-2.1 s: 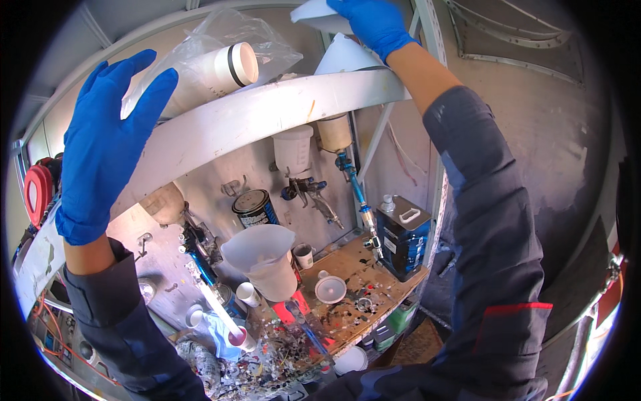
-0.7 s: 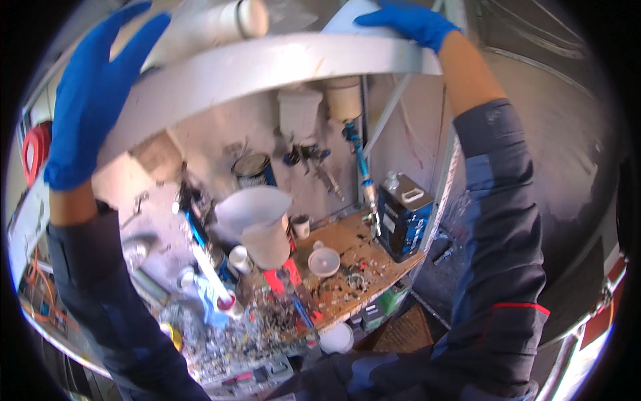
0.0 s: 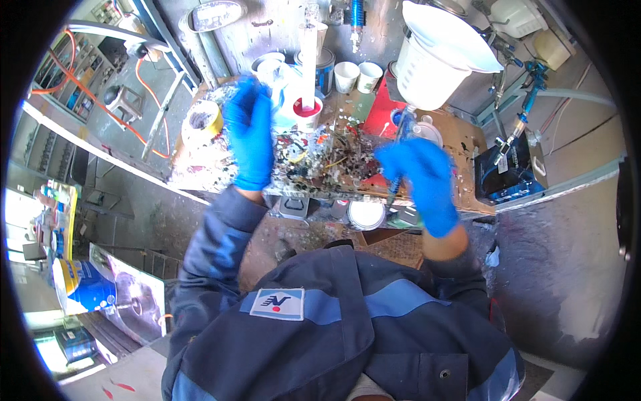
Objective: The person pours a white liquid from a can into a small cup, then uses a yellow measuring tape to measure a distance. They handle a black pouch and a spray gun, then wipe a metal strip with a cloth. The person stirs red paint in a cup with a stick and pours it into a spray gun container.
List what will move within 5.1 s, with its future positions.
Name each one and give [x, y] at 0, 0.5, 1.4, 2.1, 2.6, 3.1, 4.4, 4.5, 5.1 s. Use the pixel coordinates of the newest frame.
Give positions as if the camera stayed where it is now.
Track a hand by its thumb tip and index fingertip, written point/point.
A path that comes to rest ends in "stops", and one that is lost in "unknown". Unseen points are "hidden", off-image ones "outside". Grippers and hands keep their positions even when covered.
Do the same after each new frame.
white paper cup with red paint: [307, 112] [314, 115] [304, 127] [317, 149] [329, 157] [338, 160] [348, 163] [348, 164] [351, 168]
long metal paint mixing stick: [309, 55] [317, 58] [306, 54] [316, 59] [350, 62] [361, 72] [395, 81] [392, 80] [400, 85]
left hand: [266, 101]/[254, 83] [326, 129]/[304, 106] [316, 141]/[303, 114] [327, 171]/[314, 131] [340, 181]/[329, 138] [348, 188]/[340, 143] [356, 191]/[350, 146] stops
right hand: [403, 158]/[395, 136] [314, 79]/[323, 72] [301, 91]/[302, 81] [312, 106]/[311, 98] [336, 107]/[334, 96] [349, 115]/[348, 105] [370, 115]/[367, 104] [370, 117]/[367, 106] [378, 117]/[381, 105]

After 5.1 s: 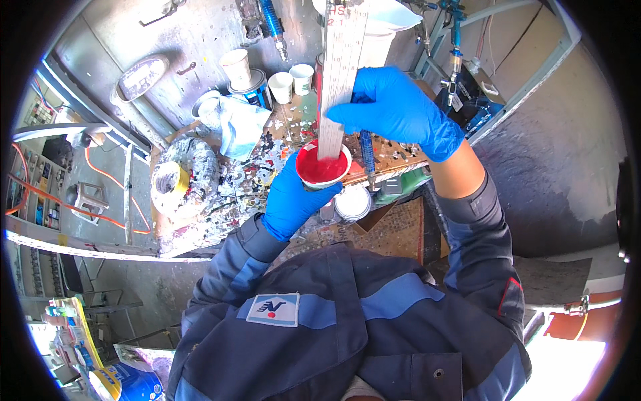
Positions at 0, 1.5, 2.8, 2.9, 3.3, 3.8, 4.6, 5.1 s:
white paper cup with red paint: [324, 166] [329, 162] [331, 158] [328, 157] [326, 147] [321, 142] [300, 101] outside
long metal paint mixing stick: [339, 72] [341, 72] [392, 64] [413, 70] [444, 74] [456, 60] [446, 61] [478, 9]
left hand: [341, 187]/[317, 148] [344, 184]/[321, 146] [347, 183]/[322, 141] [343, 181]/[317, 138] [347, 171]/[316, 127] [343, 165]/[311, 124] [327, 128]/[288, 79] [335, 26]/outside
right hand: [331, 110]/[328, 98] [334, 120]/[327, 107] [367, 100]/[360, 90] [396, 84]/[391, 73] [465, 72]/[460, 57] [494, 69]/[490, 51] [476, 69]/[469, 51] [483, 13]/[478, 6]

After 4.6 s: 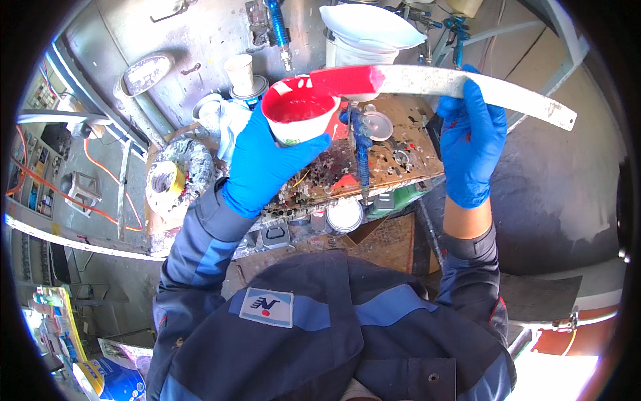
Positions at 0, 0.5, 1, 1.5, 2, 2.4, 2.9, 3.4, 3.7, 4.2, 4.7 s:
white paper cup with red paint: [301, 112] [325, 8] [329, 9] [336, 12] [337, 11] [345, 6] [353, 14] [372, 16] [368, 7] [359, 11] [346, 5]
long metal paint mixing stick: [446, 82] [482, 31] [449, 32] [448, 29] [441, 34] [448, 31] [465, 41] [485, 61] [467, 66] [456, 85] [412, 85]
left hand: [325, 141]/[290, 90] [341, 41]/[330, 7] [325, 36]/[315, 7] [325, 34]/[317, 1] [322, 19]/outside [326, 11]/outside [335, 8]/outside [366, 8]/outside outside outside outside
right hand: [475, 92]/[469, 74] [486, 34]/[482, 27] [454, 33]/[449, 31] [453, 30]/[450, 25] [445, 34]/[442, 31] [455, 33]/[451, 28] [472, 45]/[467, 38] [486, 59]/[473, 47] [487, 71]/[459, 52] [437, 79]/[438, 43] [407, 88]/[406, 65]

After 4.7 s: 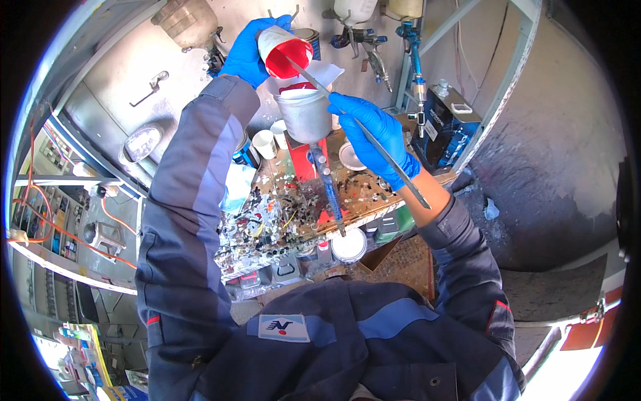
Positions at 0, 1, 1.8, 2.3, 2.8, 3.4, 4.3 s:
long metal paint mixing stick: [346, 116] [365, 110] [370, 104] [384, 103] [383, 100] [374, 105] [407, 62]
left hand: [268, 19]/[287, 18] [281, 18]/[293, 19] [279, 16]/[292, 20] [286, 16]/[300, 19] [281, 19]/[294, 20] [272, 20]/[288, 15] [261, 7]/[270, 7]
right hand: [343, 120]/[333, 100] [352, 104]/[344, 86] [356, 101]/[353, 82] [368, 100]/[361, 81] [368, 99]/[365, 77] [367, 101]/[364, 82] [405, 55]/[389, 48]

